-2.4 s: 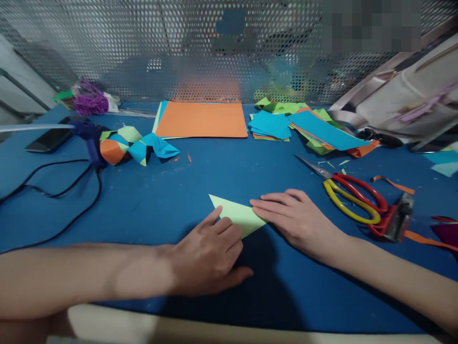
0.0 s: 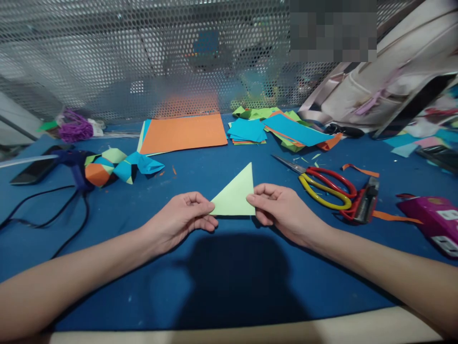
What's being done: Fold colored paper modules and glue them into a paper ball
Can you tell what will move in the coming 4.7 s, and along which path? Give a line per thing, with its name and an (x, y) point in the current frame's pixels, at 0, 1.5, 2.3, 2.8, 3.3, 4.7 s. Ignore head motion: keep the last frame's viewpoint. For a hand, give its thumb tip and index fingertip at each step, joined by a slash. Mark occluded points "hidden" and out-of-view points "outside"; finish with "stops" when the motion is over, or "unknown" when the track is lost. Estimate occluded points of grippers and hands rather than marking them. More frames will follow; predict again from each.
light green paper square: (238, 196) (223, 224) (228, 199) (232, 196) (226, 207) (210, 200)
scissors with red and yellow handles: (316, 182) (316, 182) (316, 182) (316, 182) (316, 182) (309, 174)
left hand: (216, 205)/(209, 207) (222, 202)/(223, 214) (226, 219)/(228, 221) (226, 223)/(218, 221) (229, 212)/(224, 217) (200, 182)/(200, 183)
right hand: (244, 200)/(254, 203) (242, 220)/(239, 226) (241, 198)/(250, 207) (241, 203)/(251, 208) (236, 215)/(246, 217) (325, 177)/(315, 170)

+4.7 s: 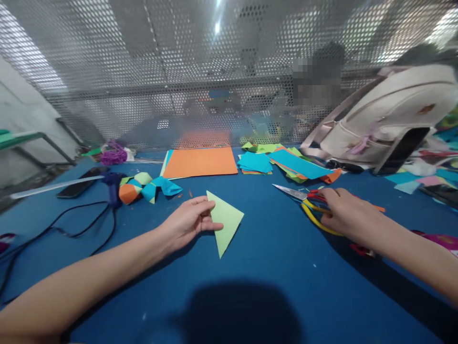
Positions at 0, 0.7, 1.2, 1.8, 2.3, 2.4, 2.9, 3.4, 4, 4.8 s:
light green paper square: (225, 221) (221, 217) (219, 213) (220, 217) (221, 218) (221, 218) (221, 219) (222, 220) (225, 226) (228, 232)
scissors with red and yellow handles: (316, 204) (284, 226) (287, 234) (287, 239) (287, 239) (286, 239) (285, 239) (282, 240) (274, 238) (269, 239)
left hand: (217, 204)/(217, 205) (213, 199)/(210, 203) (215, 201)/(214, 201) (220, 204)/(216, 206) (220, 204)/(217, 207) (220, 205)/(219, 207) (219, 206)/(217, 208) (220, 206)/(220, 208) (222, 210)/(225, 210) (224, 215)/(232, 214)
right hand: (331, 208)/(321, 201) (272, 229)/(264, 215) (271, 241)/(257, 229) (267, 249)/(260, 235) (267, 250)/(263, 238) (266, 249)/(263, 238) (263, 244)/(265, 240) (263, 246)/(261, 238) (254, 245)/(257, 241) (251, 248)/(249, 236)

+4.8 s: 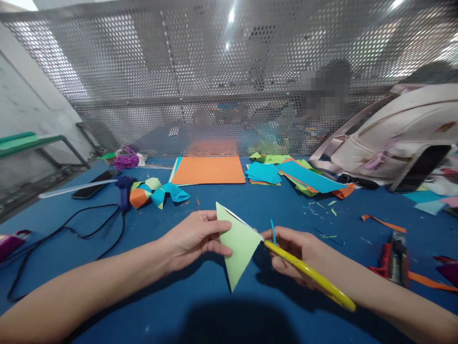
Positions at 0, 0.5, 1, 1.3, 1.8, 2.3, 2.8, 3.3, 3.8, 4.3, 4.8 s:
light green paper square: (237, 244) (238, 247) (239, 249) (240, 253) (236, 243) (237, 241) (234, 241) (240, 246) (237, 242) (247, 242) (248, 251)
scissors with red and yellow handles: (283, 254) (281, 256) (281, 258) (282, 260) (318, 225) stops
left hand: (234, 226)/(242, 224) (234, 228)/(244, 226) (236, 231)/(245, 229) (239, 234)/(246, 233) (234, 228)/(236, 227) (235, 224)/(238, 220) (231, 220)/(231, 222) (228, 239)/(231, 223) (230, 237)/(235, 224) (232, 237)/(235, 222) (225, 239)/(235, 229)
right hand: (261, 262)/(259, 249) (260, 263)/(257, 250) (253, 265)/(254, 251) (253, 266)/(255, 252) (312, 227)/(309, 217) (251, 233)/(249, 237) (249, 234)/(253, 244) (252, 228)/(255, 219) (239, 258)/(247, 224) (262, 233)/(256, 222) (264, 238)/(266, 243)

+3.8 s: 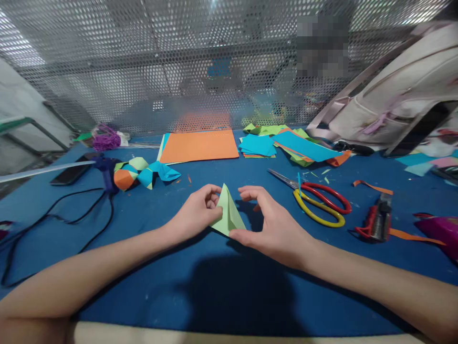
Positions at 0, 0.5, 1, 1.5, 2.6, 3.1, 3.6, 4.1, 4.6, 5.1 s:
light green paper square: (228, 216) (239, 215) (240, 223) (239, 223) (238, 231) (239, 233) stops
left hand: (222, 212)/(227, 198) (224, 211)/(227, 197) (217, 214)/(227, 204) (213, 216)/(219, 219) (210, 218)/(217, 223) stops
right hand: (231, 230)/(238, 198) (254, 206)/(248, 195) (256, 210)/(258, 214) (254, 214)/(248, 213) (259, 227)/(247, 234) (255, 227)/(238, 227) (255, 232)/(243, 234) (253, 232)/(247, 235) (250, 232)/(243, 232) (248, 234)/(242, 234)

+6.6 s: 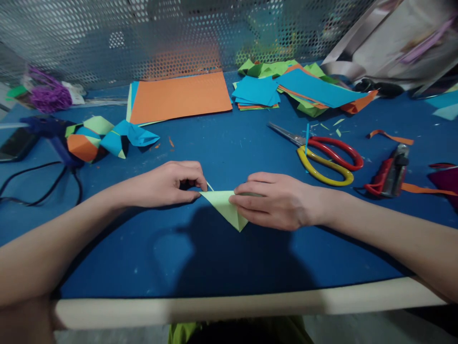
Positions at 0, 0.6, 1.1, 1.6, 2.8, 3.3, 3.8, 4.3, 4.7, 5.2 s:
left hand: (202, 193)/(206, 196) (200, 192)/(206, 196) (200, 193)/(206, 196) (201, 195)/(206, 197) (202, 190)/(203, 197) (203, 197)/(200, 202) (215, 217)/(223, 200) (239, 276)/(235, 207) (237, 276)/(233, 205) (229, 279)/(238, 207)

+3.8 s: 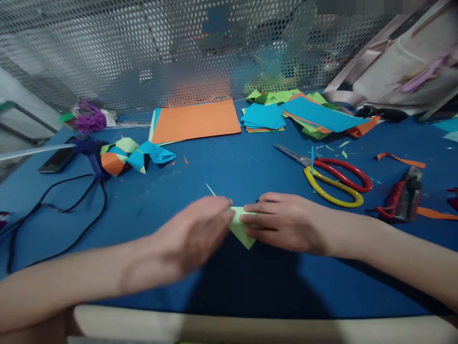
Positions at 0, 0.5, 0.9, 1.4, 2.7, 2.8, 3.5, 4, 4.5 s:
light green paper square: (242, 223) (243, 223) (242, 222) (244, 223) (251, 221) (252, 220) (249, 221) (250, 220) (245, 222)
left hand: (225, 231)/(233, 216) (248, 295)/(244, 222) (246, 295)/(243, 221) (238, 298)/(247, 223) (225, 310)/(249, 244) (223, 311)/(249, 243) (230, 311)/(252, 243) (232, 305)/(251, 243) (231, 276)/(236, 215)
right hand: (254, 232)/(253, 234) (255, 233)/(249, 236) (257, 234)/(247, 236) (261, 235)/(248, 232) (289, 205)/(295, 211) (288, 204)/(279, 206) (249, 279)/(256, 211) (262, 244)/(258, 204) (256, 254)/(246, 212)

